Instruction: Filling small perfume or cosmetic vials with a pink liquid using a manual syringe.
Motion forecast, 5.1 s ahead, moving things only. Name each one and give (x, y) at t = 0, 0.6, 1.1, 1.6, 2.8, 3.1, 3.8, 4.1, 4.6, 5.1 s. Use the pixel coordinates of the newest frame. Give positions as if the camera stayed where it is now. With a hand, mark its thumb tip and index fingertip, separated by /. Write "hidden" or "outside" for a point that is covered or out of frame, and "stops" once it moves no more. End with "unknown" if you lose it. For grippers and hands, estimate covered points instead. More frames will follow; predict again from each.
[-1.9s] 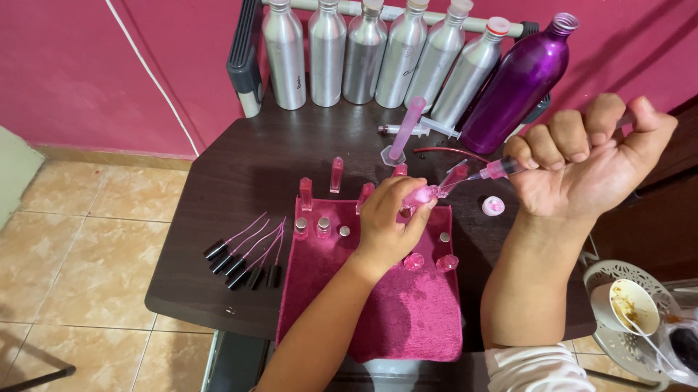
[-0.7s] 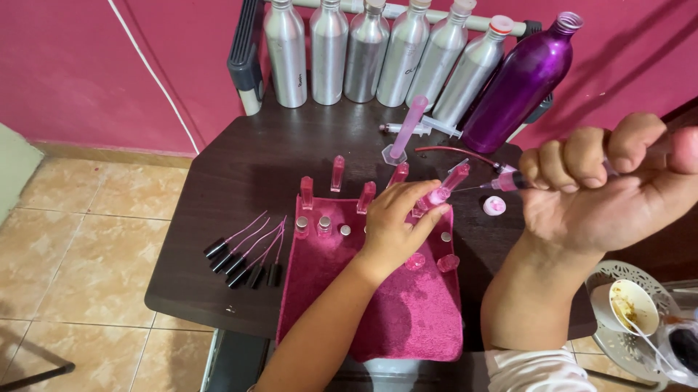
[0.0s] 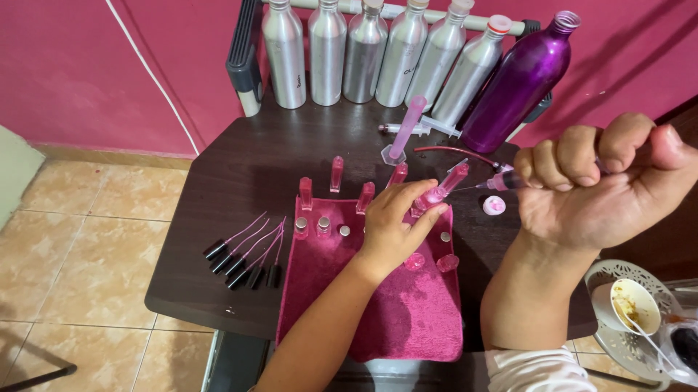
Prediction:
plastic syringe with needle: (573, 169) (565, 168) (527, 143) (483, 136) (477, 129) (470, 128) (485, 140) (490, 139) (496, 140) (498, 133)
right hand: (662, 136)/(608, 170) (643, 135)/(599, 167) (612, 112)/(564, 142) (528, 102)/(493, 97) (518, 93)/(481, 80) (501, 90)/(478, 74) (525, 100)/(504, 86) (535, 94)/(507, 77) (552, 93)/(522, 69) (551, 87)/(524, 65)

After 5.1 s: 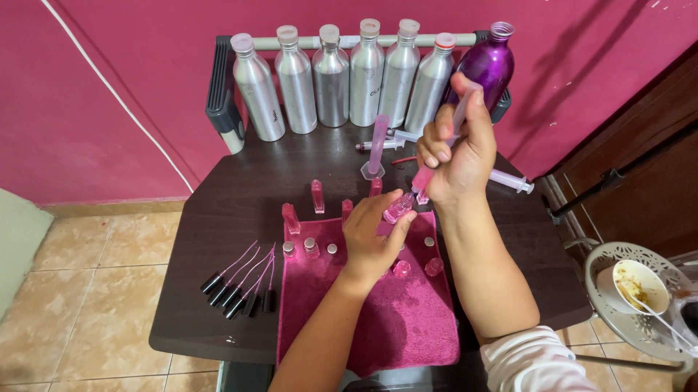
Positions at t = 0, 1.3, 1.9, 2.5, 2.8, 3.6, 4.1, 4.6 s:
plastic syringe with needle: (445, 142) (446, 139) (448, 139) (439, 126) (440, 133) (488, 134) (442, 136) (476, 135)
small clear glass vial: (398, 208) (395, 204) (395, 203) (378, 199) (382, 199) (389, 201) (380, 200) (383, 203)
left hand: (416, 211)/(401, 194) (408, 204)/(395, 191) (407, 204)/(395, 191) (389, 199)/(380, 185) (394, 198)/(382, 186) (397, 200)/(391, 191) (392, 199)/(381, 188) (392, 201)/(385, 191)
right hand: (481, 95)/(455, 79) (486, 96)/(457, 76) (491, 95)/(464, 75) (481, 89)/(460, 88) (525, 82)/(463, 142) (557, 89)/(511, 142) (511, 89)/(452, 129) (542, 94)/(492, 133)

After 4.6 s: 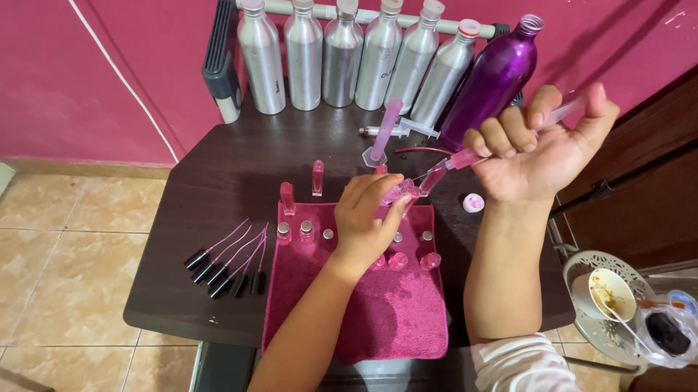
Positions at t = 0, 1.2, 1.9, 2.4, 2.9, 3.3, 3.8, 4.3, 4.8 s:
small clear glass vial: (396, 193) (402, 194) (403, 194) (404, 196) (406, 196) stops
left hand: (405, 192)/(400, 180) (411, 199)/(405, 181) (412, 201)/(407, 184) (414, 201)/(408, 185) (416, 201)/(413, 184) (423, 206)/(417, 186) stops
right hand: (597, 94)/(541, 129) (582, 93)/(542, 138) (585, 96)/(550, 137) (605, 90)/(538, 124) (604, 95)/(514, 112) (602, 97)/(545, 139) (590, 97)/(537, 126) (584, 97)/(535, 130) (574, 94)/(532, 128)

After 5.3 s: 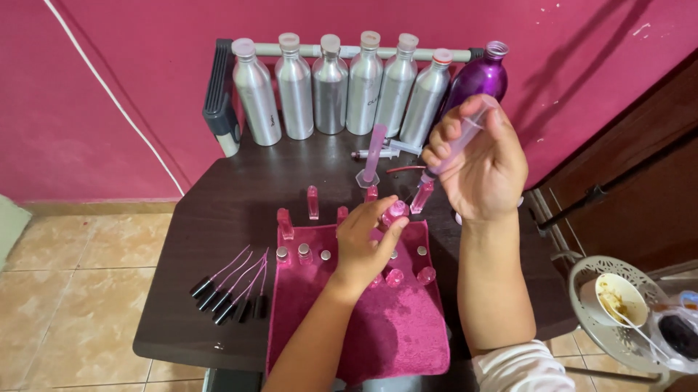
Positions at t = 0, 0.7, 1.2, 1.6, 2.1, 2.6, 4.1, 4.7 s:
plastic syringe with needle: (459, 139) (427, 158) (431, 160) (419, 159) (425, 162) (423, 170) (445, 159) (448, 186)
small clear glass vial: (394, 213) (395, 214) (397, 214) (393, 215) (393, 216) (390, 216) (392, 218) (379, 210)
left hand: (404, 219)/(395, 202) (408, 221)/(397, 202) (406, 222)/(397, 202) (404, 221)/(395, 203) (406, 222)/(394, 204) (404, 218)/(389, 203) (404, 220)/(393, 203) (383, 214)/(388, 193)
right hand: (491, 111)/(465, 115) (452, 127)/(425, 125) (468, 125)/(434, 108) (438, 128)/(414, 115) (449, 127)/(428, 115) (446, 150)/(429, 144) (489, 125)/(467, 91) (490, 187)/(480, 173)

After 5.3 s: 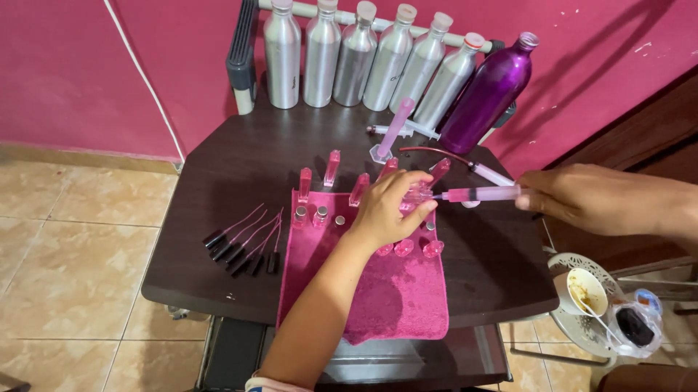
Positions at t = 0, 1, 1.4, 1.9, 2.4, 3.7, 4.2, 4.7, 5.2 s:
plastic syringe with needle: (489, 194) (482, 195) (485, 193) (486, 191) (485, 182) (476, 226) (441, 255) (434, 254) (437, 263)
small clear glass vial: (416, 197) (412, 197) (413, 196) (415, 197) (413, 192) (364, 263) (366, 273) stops
left hand: (434, 201)/(429, 179) (434, 210)/(424, 177) (438, 216)/(424, 174) (438, 216)/(424, 173) (435, 214)/(423, 171) (372, 270)/(368, 254) (374, 279)/(371, 260) stops
right hand: (518, 205)/(547, 214) (519, 202)/(542, 205) (522, 201)/(538, 204) (523, 198)/(537, 201) (525, 190)/(538, 189) (461, 240)/(454, 232) (422, 273)/(418, 264) (418, 270)/(414, 261) (422, 277)/(418, 254)

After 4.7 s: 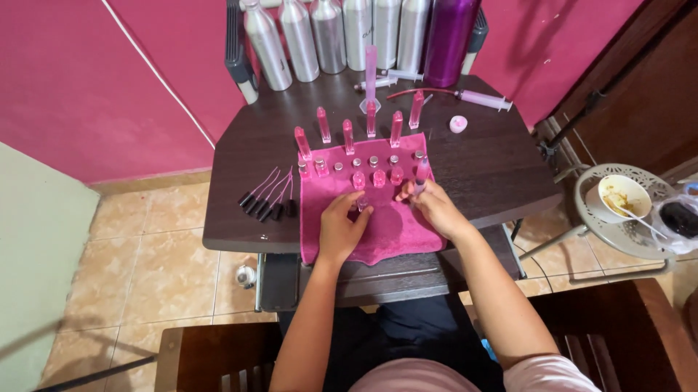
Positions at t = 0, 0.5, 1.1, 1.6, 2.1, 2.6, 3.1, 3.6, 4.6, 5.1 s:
plastic syringe with needle: (420, 180) (425, 187) (513, 78) (477, 13) (456, 16) (445, 20) (446, 22) (446, 25) (439, 31) (434, 30)
small clear glass vial: (361, 204) (361, 204) (375, 123) (375, 103) stops
left hand: (370, 208)/(363, 192) (369, 209)/(363, 193) (385, 125)/(377, 102) (378, 102)/(377, 94) (380, 105)/(365, 96) stops
right hand: (409, 196)/(404, 189) (414, 202)/(408, 183) (515, 74)/(498, 59) outside/(492, 25) outside/(468, 27) outside/(457, 29) outside/(459, 35) outside/(462, 33) outside/(453, 34) outside/(448, 35)

